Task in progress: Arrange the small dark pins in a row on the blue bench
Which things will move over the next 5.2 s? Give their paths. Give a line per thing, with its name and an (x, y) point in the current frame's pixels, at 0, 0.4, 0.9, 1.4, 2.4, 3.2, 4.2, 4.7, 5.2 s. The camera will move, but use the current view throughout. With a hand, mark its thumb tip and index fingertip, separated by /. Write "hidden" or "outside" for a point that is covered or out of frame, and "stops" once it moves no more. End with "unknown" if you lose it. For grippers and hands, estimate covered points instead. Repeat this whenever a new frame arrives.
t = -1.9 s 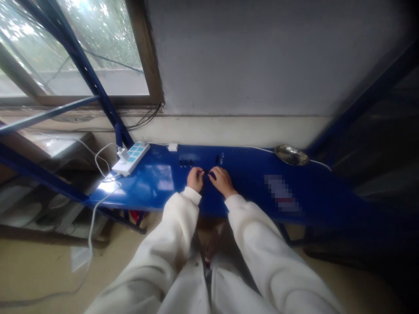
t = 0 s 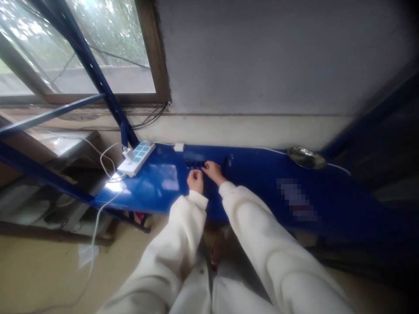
left hand: (200, 171)/(201, 174) (201, 171)/(203, 174) (225, 171)/(227, 159) (224, 166)/(226, 161) (210, 173)/(209, 174) (208, 172)/(205, 171) (208, 171)/(205, 171) (209, 171)/(206, 169) (210, 171)/(208, 172)
right hand: (203, 168)/(203, 167) (212, 167)/(211, 165) (237, 169)/(232, 166) (234, 171)/(230, 168) (226, 171)/(227, 165) (227, 171)/(223, 169) (225, 168)/(225, 168) stops

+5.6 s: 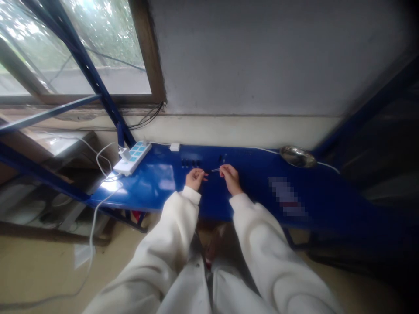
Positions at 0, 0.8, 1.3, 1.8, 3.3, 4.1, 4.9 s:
right hand: (222, 168)/(221, 169) (220, 168)/(220, 169) (222, 168)/(222, 168) (221, 168)/(221, 168) (216, 171)/(214, 172) (210, 177)/(209, 176) (210, 171)/(212, 171)

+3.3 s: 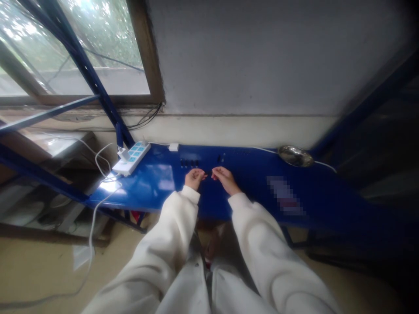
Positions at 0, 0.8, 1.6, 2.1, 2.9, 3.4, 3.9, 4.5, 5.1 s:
small dark pin: (209, 175) (209, 175) (210, 170) (203, 164) stops
small dark pin: (219, 159) (219, 159) (219, 159) (219, 159) (219, 159) (219, 160) (218, 161) (207, 173) (206, 171)
right hand: (214, 171)/(213, 171) (208, 177)/(208, 176) (209, 171)/(211, 171) (202, 167)/(204, 168) (220, 162)/(221, 166) (218, 163)/(222, 160) (217, 162)/(218, 163) (210, 176)/(207, 175) (212, 173)/(211, 171)

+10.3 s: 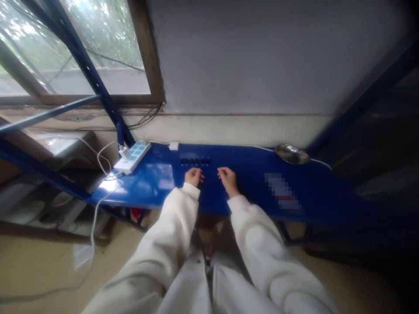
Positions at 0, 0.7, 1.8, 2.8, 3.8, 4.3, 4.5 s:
small dark pin: (208, 161) (209, 164) (208, 171) stops
right hand: (219, 169)/(218, 170) (208, 167)/(210, 165) (209, 172)/(207, 171) (215, 169)/(215, 175) (213, 171)/(213, 176) (213, 171)/(212, 174) (213, 171)/(212, 173)

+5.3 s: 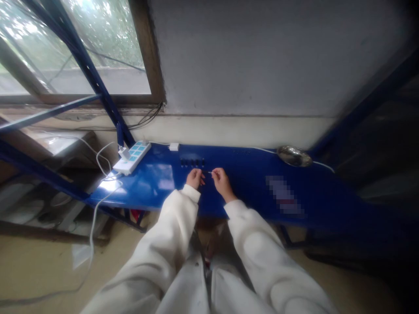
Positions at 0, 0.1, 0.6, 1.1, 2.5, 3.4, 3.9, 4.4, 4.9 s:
small dark pin: (210, 173) (211, 173) (209, 172) (210, 168) (205, 176) (208, 175) (209, 174) (223, 158) (221, 157)
right hand: (214, 173)/(213, 172) (214, 172)/(213, 173) (212, 174)/(210, 172) (214, 173)/(212, 172) (206, 180)/(205, 177) unknown

